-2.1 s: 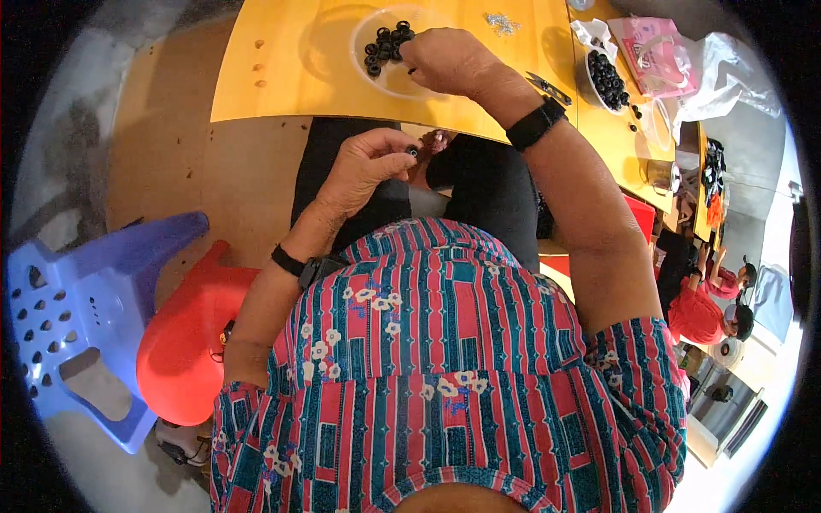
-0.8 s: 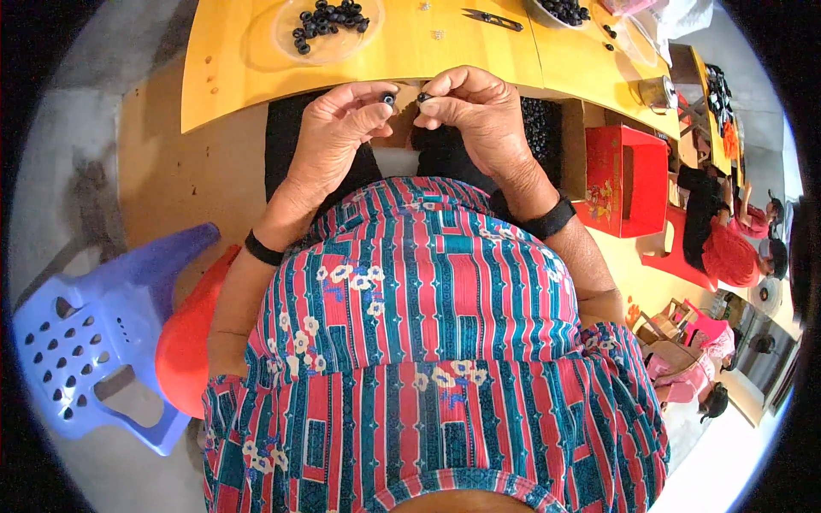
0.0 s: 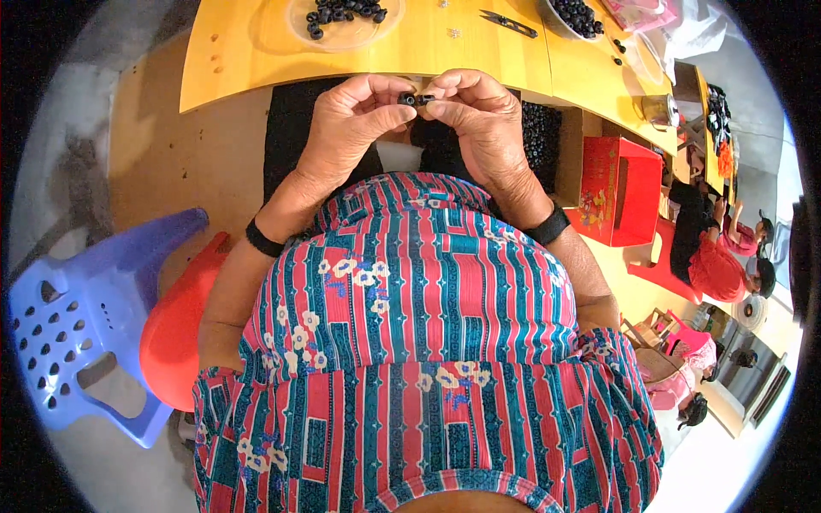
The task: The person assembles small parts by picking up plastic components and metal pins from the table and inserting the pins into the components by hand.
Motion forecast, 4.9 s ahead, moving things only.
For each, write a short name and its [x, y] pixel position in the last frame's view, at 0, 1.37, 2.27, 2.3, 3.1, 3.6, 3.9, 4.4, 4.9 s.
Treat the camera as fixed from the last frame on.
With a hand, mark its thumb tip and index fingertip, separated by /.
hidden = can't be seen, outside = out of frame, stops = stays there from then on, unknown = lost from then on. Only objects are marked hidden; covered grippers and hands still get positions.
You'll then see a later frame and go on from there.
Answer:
black plastic ring housing: [407, 99] hidden [406, 101] [407, 101] [416, 99] [423, 104] [426, 107] [424, 107] [417, 103]

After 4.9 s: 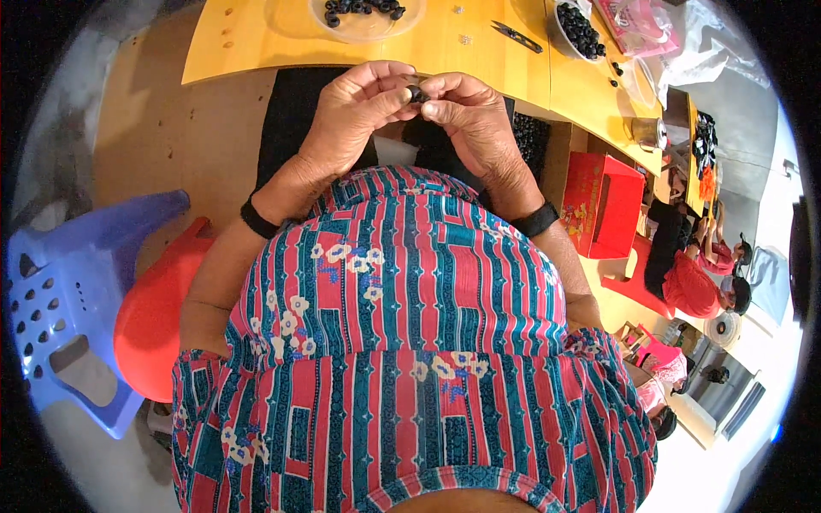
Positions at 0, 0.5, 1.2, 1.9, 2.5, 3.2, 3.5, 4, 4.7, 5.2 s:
left hand: [400, 90]/[408, 73] [403, 93]/[410, 73] [402, 96]/[410, 71] [403, 95]/[413, 79] [400, 80]/[416, 67] [441, 121]/[431, 74] [406, 77]/[418, 77] [410, 81]/[425, 85] [402, 79]/[415, 86] [416, 85]/[419, 85]
right hand: [427, 106]/[428, 91] [429, 109]/[428, 99] [422, 109]/[398, 87] [424, 109]/[399, 97] [426, 101]/[403, 85] [420, 101]/[410, 86] [427, 101]/[420, 85] [422, 102]/[417, 79] [417, 95]/[409, 74] [420, 96]/[413, 81]

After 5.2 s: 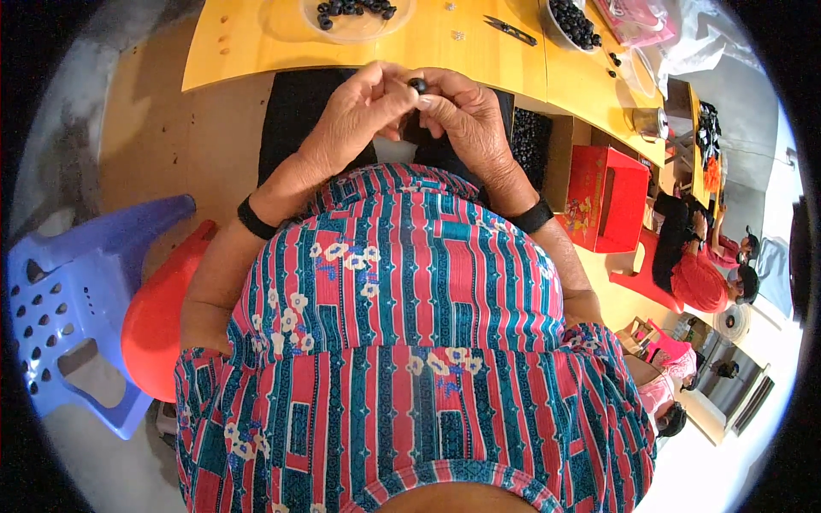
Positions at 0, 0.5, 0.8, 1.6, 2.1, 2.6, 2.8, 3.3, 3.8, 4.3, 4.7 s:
black plastic ring housing: [417, 86] [417, 94] [417, 93] [425, 94] [429, 93] [433, 88] [438, 88] [429, 90] stops
left hand: [412, 90]/[415, 90] [437, 110]/[427, 92] [435, 108]/[423, 90] [446, 113]/[435, 78] [451, 120]/[439, 75] [453, 112]/[441, 71] [447, 103]/[448, 78] [411, 83]/[429, 66] [411, 83]/[427, 75] [411, 84]/[420, 80] [409, 84]/[416, 75]
right hand: [418, 101]/[409, 85] [421, 102]/[409, 89] [421, 103]/[411, 89] [426, 105]/[416, 88] [435, 104]/[421, 89] [438, 100]/[426, 83] [444, 97]/[427, 79] [433, 102]/[421, 82] [438, 98]/[439, 82] [445, 95]/[444, 87] [444, 92]/[438, 82]

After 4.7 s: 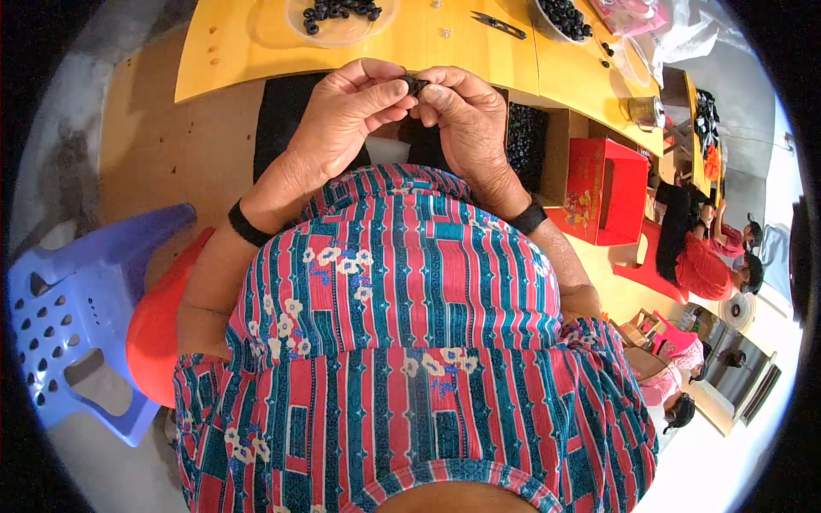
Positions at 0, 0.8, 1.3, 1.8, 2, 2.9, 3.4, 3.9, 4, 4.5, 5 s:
black plastic ring housing: [410, 85] [400, 78] [403, 82] [404, 86] [407, 88] [412, 91] [399, 87] [401, 108] [401, 105] [408, 95] [404, 95]
right hand: [428, 89]/[421, 80] [422, 79]/[415, 76] [419, 86]/[424, 78] [419, 91]/[421, 80] [416, 94]/[421, 82] [424, 92]/[425, 84] [412, 91]/[411, 83] [410, 115]/[385, 94] [411, 114]/[385, 93] [412, 104]/[405, 89] [410, 107]/[403, 89]

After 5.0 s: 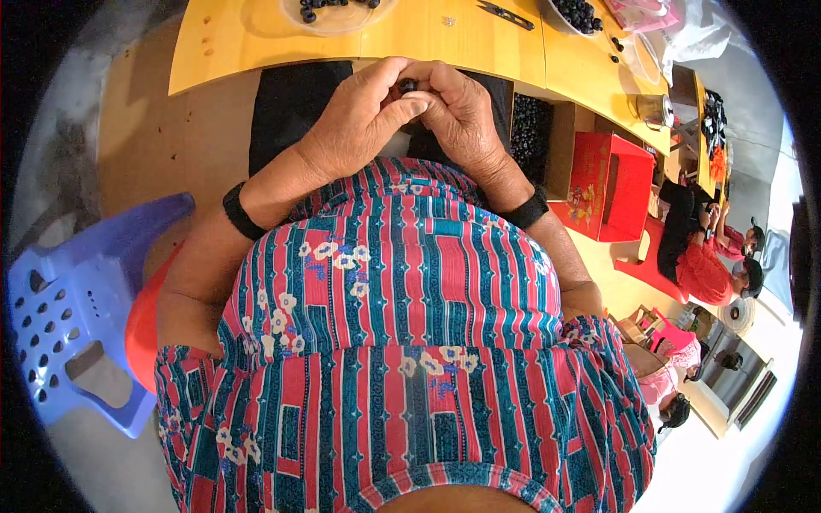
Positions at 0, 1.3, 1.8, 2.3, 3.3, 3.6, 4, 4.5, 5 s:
black plastic ring housing: [407, 86] [421, 82] [416, 82] [442, 68] [425, 88] [423, 92] [414, 79] [409, 80] [462, 53]
left hand: [425, 103]/[421, 72] [444, 108]/[441, 68] [436, 101]/[430, 70] [404, 56]/[429, 46] [420, 101]/[431, 75] [416, 103]/[429, 79] [438, 100]/[433, 65] [424, 92]/[416, 74] [389, 69]/[396, 55]
right hand: [412, 98]/[406, 79] [418, 96]/[418, 72] [416, 95]/[416, 71] [466, 66]/[426, 71] [458, 85]/[420, 102] [454, 91]/[418, 106] [422, 87]/[406, 81] [412, 88]/[408, 74] [481, 55]/[446, 53]

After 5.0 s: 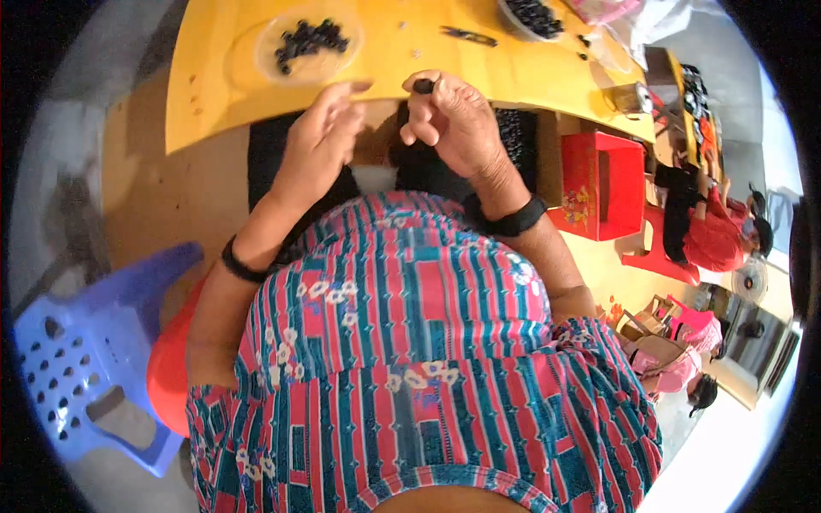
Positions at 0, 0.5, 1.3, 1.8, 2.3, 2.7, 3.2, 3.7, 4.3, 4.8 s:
black plastic ring housing: [423, 86] [552, 29] hidden hidden hidden hidden hidden hidden hidden hidden
black plastic ring housing: hidden hidden hidden hidden hidden [353, 56] [356, 109] [351, 102] [348, 130] [341, 148]
left hand: [361, 113]/[367, 97] [323, 156]/[326, 146] [323, 164]/[329, 153] [331, 163]/[337, 151] [330, 162]/[335, 151] [324, 153]/[334, 144] [357, 118]/[361, 98] [338, 105]/[353, 97] [336, 126]/[357, 125] [332, 147]/[343, 145]
right hand: [440, 85]/[409, 89] [543, 28]/[546, 26] [400, 60]/[398, 54] [363, 55]/[364, 55] [360, 64]/[360, 61] [360, 51]/[350, 58] [372, 100]/[364, 116] [370, 105]/[364, 97] [356, 135]/[352, 123] [418, 69]/[424, 64]

